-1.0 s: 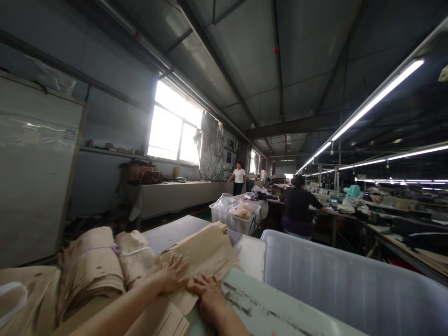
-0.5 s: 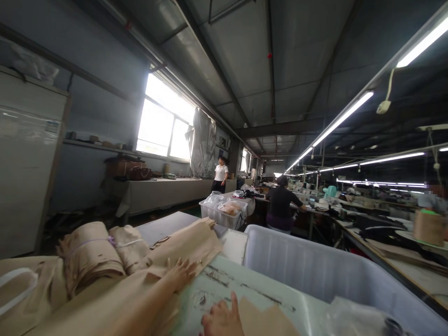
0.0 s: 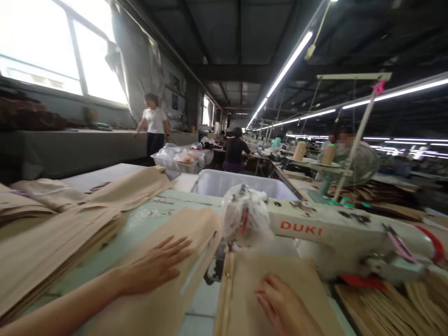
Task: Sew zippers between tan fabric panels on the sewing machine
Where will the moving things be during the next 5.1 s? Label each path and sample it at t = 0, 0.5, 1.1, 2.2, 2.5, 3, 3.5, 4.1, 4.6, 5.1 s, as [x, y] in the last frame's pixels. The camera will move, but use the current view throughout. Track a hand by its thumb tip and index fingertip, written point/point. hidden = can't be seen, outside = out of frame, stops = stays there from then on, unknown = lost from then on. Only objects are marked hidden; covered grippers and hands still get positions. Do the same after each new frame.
tan fabric panel with a narrow flap: [162, 273] [172, 287] [167, 279] [202, 299] [197, 316] [195, 324] [199, 301] [198, 274] [198, 293] [190, 328]
tan fabric panel with zipper: [270, 294] [279, 308] [282, 293] [289, 301] [287, 315] [288, 319] [286, 306] [282, 280] [283, 298] [300, 335]
left hand: [183, 271]/[197, 251] [198, 287]/[202, 273] [219, 310]/[229, 281] [228, 258]/[228, 261] [231, 286]/[233, 261] [230, 291]/[236, 269] [228, 291]/[237, 272] [228, 280]/[239, 254] [229, 283]/[237, 261] outside
right hand: [259, 295]/[254, 301] [238, 283]/[230, 268] [237, 293]/[229, 275] [246, 308]/[228, 277] [244, 303]/[229, 277] [243, 301]/[229, 285] [253, 275]/[240, 264] [246, 275]/[234, 256] [248, 272]/[237, 254] outside

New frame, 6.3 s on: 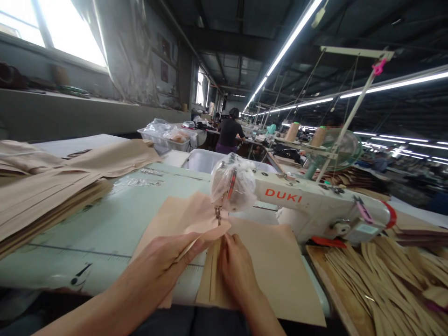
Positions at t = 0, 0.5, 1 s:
left hand: [208, 243]/[207, 261] [207, 243]/[217, 249] [207, 245]/[206, 264]
right hand: [228, 249]/[219, 236] [233, 302]/[216, 274] [215, 288]/[209, 284]

